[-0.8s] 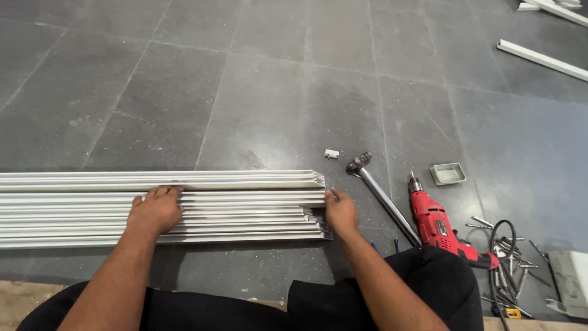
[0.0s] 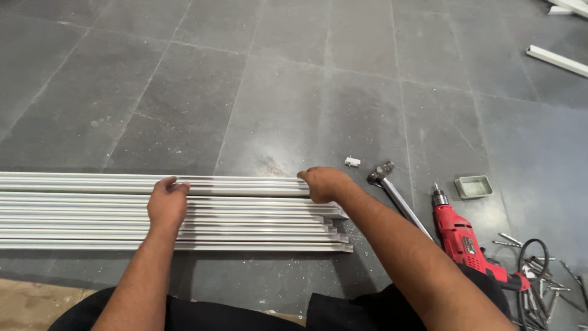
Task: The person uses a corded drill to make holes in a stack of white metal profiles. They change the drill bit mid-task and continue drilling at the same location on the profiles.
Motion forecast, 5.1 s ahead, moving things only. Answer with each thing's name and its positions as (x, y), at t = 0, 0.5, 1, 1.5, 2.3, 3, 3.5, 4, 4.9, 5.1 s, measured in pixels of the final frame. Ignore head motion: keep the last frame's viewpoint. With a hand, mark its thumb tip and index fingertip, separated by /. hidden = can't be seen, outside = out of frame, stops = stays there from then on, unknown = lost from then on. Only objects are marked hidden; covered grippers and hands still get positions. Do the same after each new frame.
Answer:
small bundle of white metal profiles: (161, 185) (186, 177) (140, 131) (352, 118) (192, 185) (192, 188) (200, 190) stops
stack of white metal profiles: (173, 224) (173, 224) (173, 224) (173, 224) (173, 224) (191, 222) (198, 223) stops
red corded drill: (463, 242) (463, 242) (463, 242) (463, 242) (463, 242) (463, 242) (463, 242) (464, 229) (495, 193) (453, 193)
left hand: (187, 183)/(174, 178) (160, 181)/(165, 195) (86, 101)/(43, 74) (251, 155)/(261, 134) (227, 193)/(222, 173) (265, 194)/(248, 180) (264, 194)/(245, 180) (307, 246)/(307, 199) (301, 246)/(312, 199) (301, 246)/(313, 199)
right hand: (320, 190)/(302, 174) (299, 182)/(299, 161) (268, 203)/(273, 175) outside (377, 178)/(382, 175) (307, 209)/(335, 193) (301, 207)/(330, 191) (465, 258)/(469, 208) (493, 213)/(492, 176) (457, 209)/(455, 178)

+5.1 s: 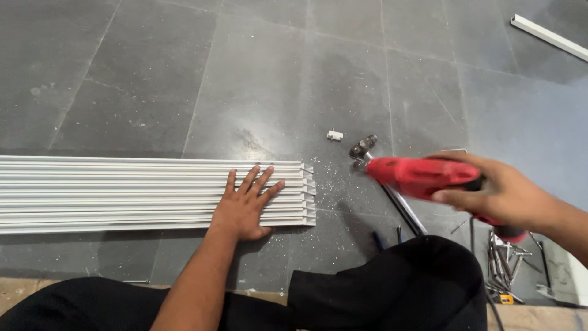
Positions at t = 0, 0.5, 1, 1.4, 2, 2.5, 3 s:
red corded drill: (432, 179) (360, 205) (359, 206) (348, 210) (348, 212) (335, 209) (329, 212)
right hand: (436, 198)/(435, 164) (353, 226)/(347, 189) (351, 225)/(346, 188) (330, 235)/(333, 192) (329, 239)/(331, 199) (320, 235)/(325, 199) (320, 236)/(314, 200)

